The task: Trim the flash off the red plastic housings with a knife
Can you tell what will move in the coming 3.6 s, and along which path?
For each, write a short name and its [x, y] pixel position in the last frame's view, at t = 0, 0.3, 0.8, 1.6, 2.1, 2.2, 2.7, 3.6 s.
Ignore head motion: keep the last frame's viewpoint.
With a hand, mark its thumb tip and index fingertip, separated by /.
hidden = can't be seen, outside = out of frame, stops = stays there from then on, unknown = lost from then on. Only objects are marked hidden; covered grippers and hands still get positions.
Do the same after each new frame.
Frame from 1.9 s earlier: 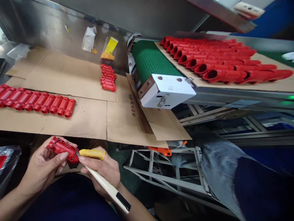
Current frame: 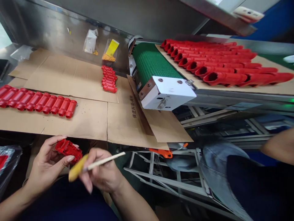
cream-handled trimming knife: [104, 161] [113, 165] [100, 182] [104, 186] [103, 185] [104, 184] [108, 183] [136, 167]
red plastic housing: [69, 151] [72, 152] [72, 154] [73, 156] [72, 156] [72, 156] [73, 155] [74, 114]
left hand: [74, 154]/[64, 138] [69, 147]/[68, 137] [75, 154]/[72, 144] [76, 156]/[71, 145] [75, 157]/[71, 146] [74, 158]/[70, 146] [75, 157]/[66, 147] [86, 106]/[82, 102]
right hand: [96, 179]/[90, 175] [92, 157]/[89, 153] [81, 164]/[76, 155] [84, 167]/[79, 159] [83, 167]/[79, 158] [81, 166]/[79, 157] [87, 164]/[84, 155] [118, 160]/[112, 155]

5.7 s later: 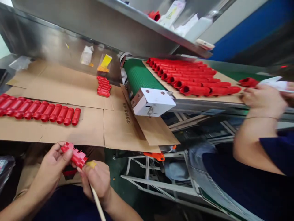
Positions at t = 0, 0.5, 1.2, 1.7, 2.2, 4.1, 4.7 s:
cream-handled trimming knife: [96, 200] [106, 193] [101, 196] [102, 198] [95, 209] hidden [109, 189]
red plastic housing: [74, 156] [70, 156] [71, 159] [73, 160] [72, 158] [74, 167] [66, 160]
left hand: [72, 144]/[71, 143] [72, 146]/[70, 140] [76, 147]/[81, 144] [79, 147]/[83, 145] [78, 147]/[80, 146] [78, 154]/[80, 146] [76, 157]/[69, 152]
right hand: [82, 168]/[78, 170] [84, 179]/[79, 171] [74, 187]/[69, 180] [75, 185]/[70, 179] [73, 183]/[66, 183] unknown

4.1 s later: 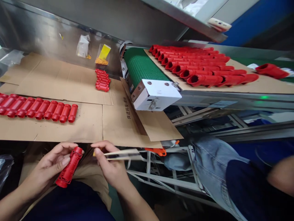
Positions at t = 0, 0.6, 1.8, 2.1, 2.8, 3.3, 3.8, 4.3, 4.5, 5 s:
cream-handled trimming knife: hidden [105, 190] [109, 183] [103, 193] [102, 188] [108, 187] [104, 194] [128, 173] [131, 170] [125, 165]
red plastic housing: [70, 167] [60, 160] [63, 161] [62, 163] [64, 158] [63, 159] [65, 157] [68, 155] [70, 154] [80, 117]
left hand: [72, 155]/[75, 146] [69, 157]/[64, 152] [73, 160]/[66, 154] [74, 161]/[66, 157] [74, 157]/[69, 152] [72, 158]/[68, 153] [73, 155]/[70, 153] [72, 155]/[67, 142] [73, 146]/[68, 134] [93, 102]/[90, 100]

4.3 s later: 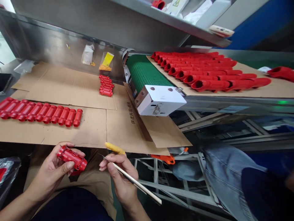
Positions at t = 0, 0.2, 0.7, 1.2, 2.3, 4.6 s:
cream-handled trimming knife: [132, 180] [135, 178] [130, 172] [145, 164] [103, 192] hidden
red plastic housing: [72, 159] [74, 158] [85, 121] [85, 121] [85, 121] hidden
red plastic housing: [106, 93] [106, 93] [106, 93] [110, 103] [75, 159] hidden
left hand: [76, 158]/[72, 146] [77, 150]/[73, 138] [97, 107]/[95, 105] [110, 107]/[107, 108] [80, 153]/[71, 147] outside
right hand: [110, 163]/[107, 160] [112, 160]/[109, 157] [118, 161]/[111, 158] [126, 146]/[121, 144] [84, 169]/[82, 175] unknown

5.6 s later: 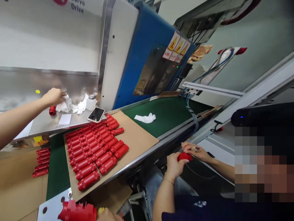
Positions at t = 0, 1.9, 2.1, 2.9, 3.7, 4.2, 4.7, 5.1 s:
red plastic housing: [78, 212] hidden [71, 205] [65, 203] [61, 204] [59, 204] [47, 207] outside
small white wiping cloth: [66, 99] [79, 106] [75, 109] [71, 113] [72, 111] [55, 135] [18, 186] outside
left hand: [66, 100]/[65, 97] [81, 110]/[81, 103] [79, 107]/[81, 104] [76, 103]/[79, 103] [76, 103]/[78, 103] unknown

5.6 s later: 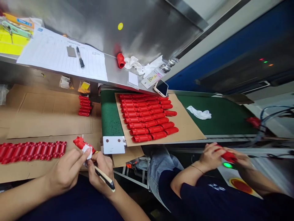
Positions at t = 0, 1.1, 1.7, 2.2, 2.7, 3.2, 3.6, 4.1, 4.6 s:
cream-handled trimming knife: [102, 176] [99, 156] [82, 157] [82, 180] [84, 177] [82, 187] [83, 176] [78, 181] [81, 184]
red plastic housing: [84, 146] [57, 154] [50, 149] [50, 148] [50, 148] [51, 150] [53, 154] stops
small white wiping cloth: [87, 152] [27, 117] stops
left hand: [76, 156]/[89, 144] [57, 157]/[64, 149] [45, 149]/[44, 132] [46, 143]/[48, 133] [46, 143]/[49, 135] [48, 143]/[51, 136] [53, 152]/[48, 147] [57, 156]/[51, 155] [56, 158]/[50, 157]
right hand: [91, 157]/[90, 163] [69, 156]/[70, 157] [60, 158]/[66, 164] [59, 171]/[51, 163] [59, 171]/[53, 164] [66, 165]/[59, 159] [65, 164]/[59, 156] [61, 165]/[53, 157] [62, 167]/[55, 160]

